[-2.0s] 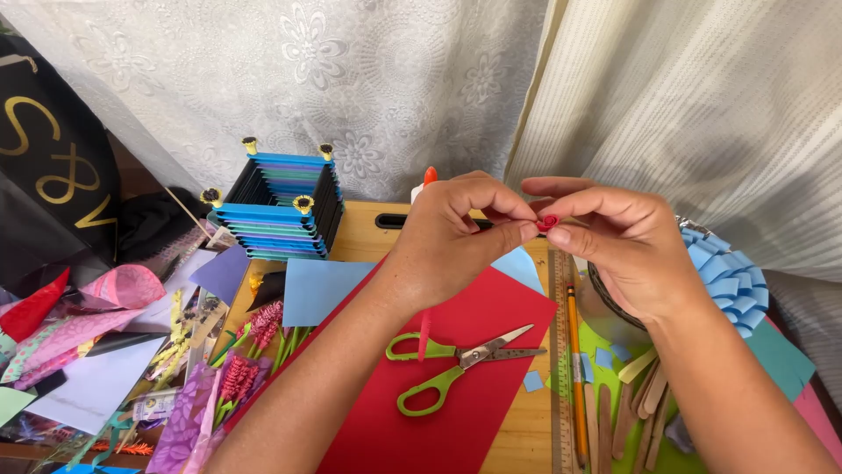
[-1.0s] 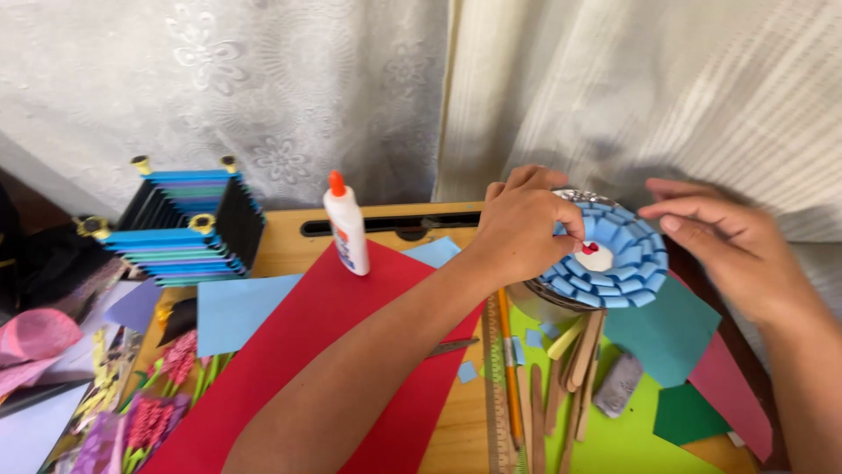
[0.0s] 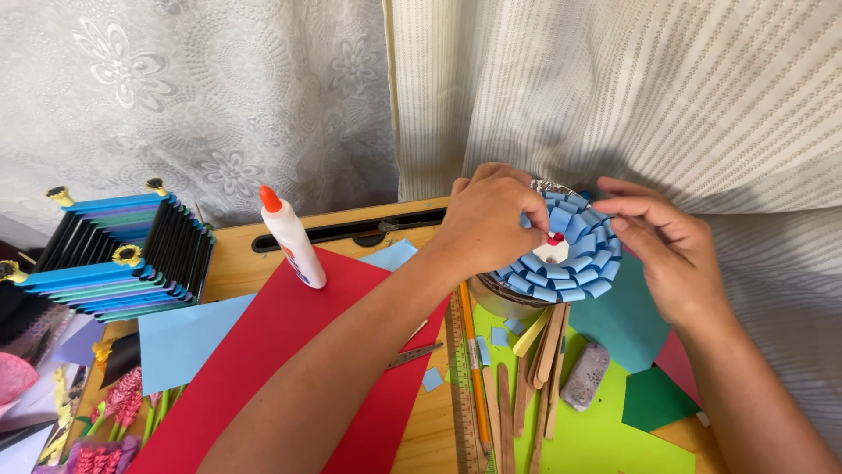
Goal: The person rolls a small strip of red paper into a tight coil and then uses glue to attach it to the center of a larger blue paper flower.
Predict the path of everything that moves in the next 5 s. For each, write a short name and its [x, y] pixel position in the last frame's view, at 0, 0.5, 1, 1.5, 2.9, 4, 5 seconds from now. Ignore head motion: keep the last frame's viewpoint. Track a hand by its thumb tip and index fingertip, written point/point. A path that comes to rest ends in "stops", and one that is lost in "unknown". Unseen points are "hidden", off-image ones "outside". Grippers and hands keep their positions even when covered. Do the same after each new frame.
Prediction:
red paper strip coil: [555, 238] [526, 230] [525, 231] [524, 223] [531, 228] [535, 224] [541, 223]
left hand: [546, 238]/[547, 237] [513, 229]/[510, 236] [509, 227]/[503, 235] [522, 227]/[513, 237] [528, 229]/[525, 237] [544, 234]/[552, 232] [536, 225]/[538, 225]
right hand: [615, 221]/[598, 210] [547, 237]/[531, 206] [523, 247]/[529, 228] [531, 227]/[527, 213] [532, 231]/[534, 223] [536, 241]/[545, 216] [542, 223]/[546, 213]

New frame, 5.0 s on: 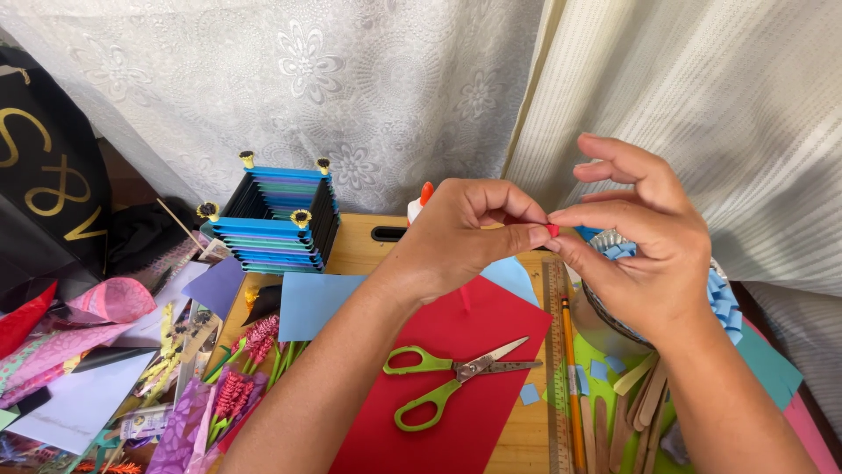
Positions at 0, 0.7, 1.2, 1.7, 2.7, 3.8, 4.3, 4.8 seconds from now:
left hand: [546, 233]/[548, 232] [538, 230]/[535, 217] [547, 241]/[565, 235] [532, 234]/[534, 243] [561, 236]/[551, 236] [551, 220]/[548, 225] [558, 223]/[545, 225] [557, 219]/[527, 223]
right hand: [553, 231]/[557, 220] [554, 223]/[552, 220] [549, 256]/[558, 229] [546, 227]/[548, 224] [553, 228]/[561, 214] [559, 237]/[566, 219] [567, 234]/[582, 210] [562, 244]/[580, 171]

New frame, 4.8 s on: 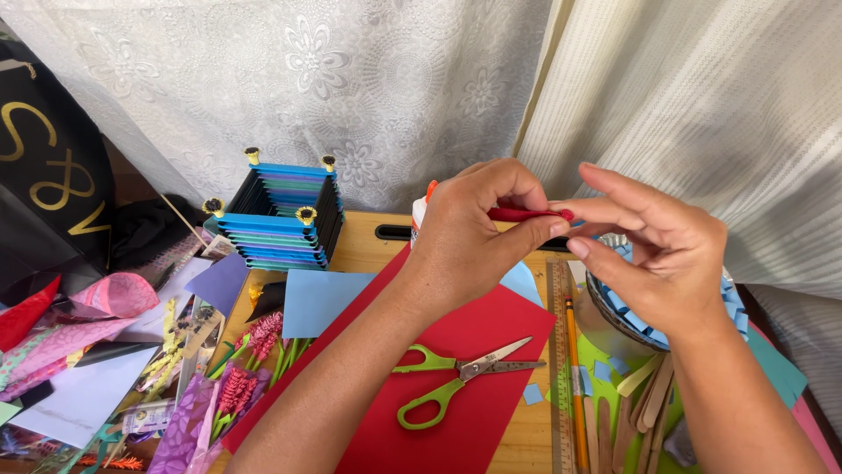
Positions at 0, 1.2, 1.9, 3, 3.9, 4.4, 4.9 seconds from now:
red paper strip coil: [563, 216] [552, 234] [568, 223] [571, 217] [557, 216] stops
left hand: [564, 219]/[534, 223] [579, 226]/[564, 222] [559, 237]/[567, 219] [566, 216]/[554, 217] [557, 213]/[542, 211] [548, 195]/[563, 208] [560, 214]/[562, 216]
right hand: [568, 245]/[588, 171] [570, 228]/[576, 143] [564, 239]/[591, 150] [576, 226]/[608, 135] [565, 224]/[596, 136] [579, 244]/[613, 129] [571, 234]/[564, 188]

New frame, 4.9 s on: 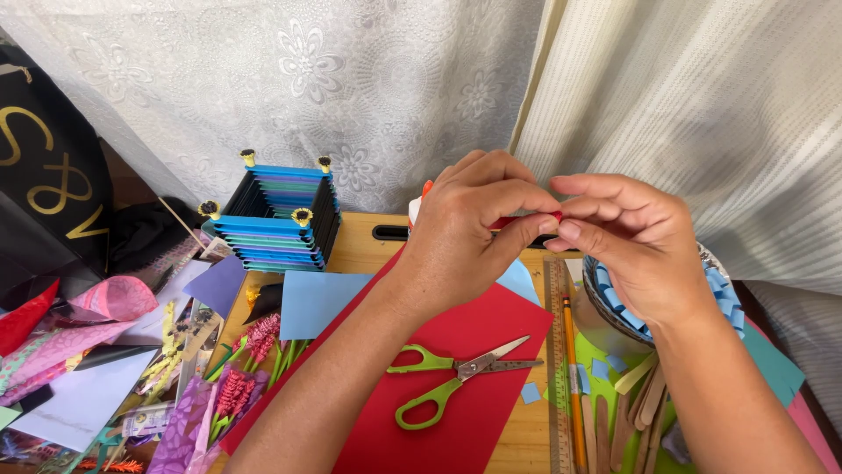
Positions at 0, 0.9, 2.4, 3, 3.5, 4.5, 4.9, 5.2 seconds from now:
red paper strip coil: [555, 216] [554, 223] [536, 224] [537, 220] [541, 223] [539, 223] [540, 218] [545, 214]
left hand: [553, 212]/[555, 214] [554, 233]/[562, 227] [516, 219]/[520, 221] [514, 212]/[524, 222] [522, 216]/[522, 222] [520, 215]/[522, 225] [518, 229]/[530, 213] [520, 222]/[530, 219]
right hand: [565, 232]/[558, 186] [556, 215]/[556, 207] [532, 238]/[530, 198] [533, 235]/[540, 196] [545, 232]/[538, 193] [539, 232]/[537, 189] [542, 226]/[548, 183] [546, 223]/[556, 183]

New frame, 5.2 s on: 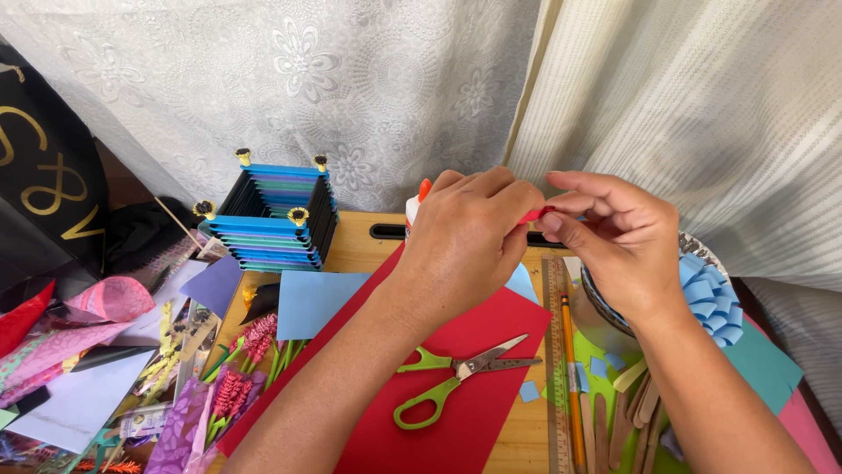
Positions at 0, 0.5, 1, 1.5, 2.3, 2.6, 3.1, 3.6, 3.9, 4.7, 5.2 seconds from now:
red paper strip coil: [541, 212] [534, 212] [541, 217] [543, 215] [538, 222] [527, 218] [545, 223] [545, 228] hidden hidden [542, 231]
left hand: [516, 220]/[526, 217] [521, 213]/[533, 207] [520, 213]/[533, 210] [520, 221]/[537, 208] [520, 221]/[526, 167] [529, 225]/[518, 170] [540, 228]/[531, 174] [537, 231]/[519, 175] [541, 226]/[517, 173] [538, 222]/[517, 171] [530, 232]/[526, 187]
right hand: [542, 221]/[552, 180] [537, 228]/[543, 207] [534, 231]/[542, 206] [540, 226]/[544, 206] [539, 218]/[535, 213] [548, 219]/[531, 217] [547, 248]/[546, 209] [546, 230]/[542, 218] [545, 213]/[546, 219] [545, 212]/[544, 218] [544, 238]/[544, 219]

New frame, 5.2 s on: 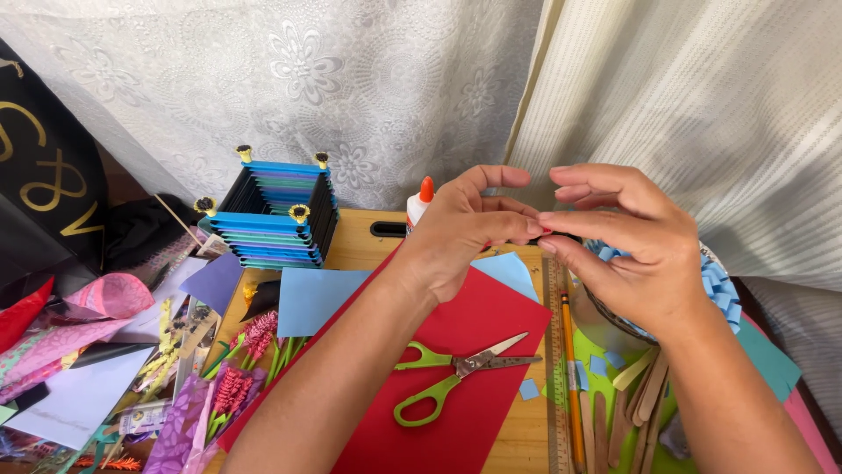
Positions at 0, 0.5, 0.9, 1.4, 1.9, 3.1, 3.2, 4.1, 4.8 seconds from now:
red paper strip coil: [543, 230] [535, 231] [533, 230] [557, 218] hidden [557, 224] [557, 224] [555, 229] [555, 235]
left hand: [532, 231]/[527, 186] [520, 226]/[520, 186] [523, 251]/[525, 176] [532, 219]/[528, 212] [553, 217]/[551, 227] [539, 221]/[548, 219] [537, 221]/[550, 220] [538, 229]/[545, 214] [545, 234]/[547, 185]
right hand: [546, 237]/[546, 218] [546, 238]/[540, 226] [546, 238]/[542, 226] [558, 222]/[551, 217] [560, 235]/[538, 232] [551, 243]/[567, 221] [549, 239]/[564, 223] [552, 227]/[569, 206] [546, 241]/[580, 196]

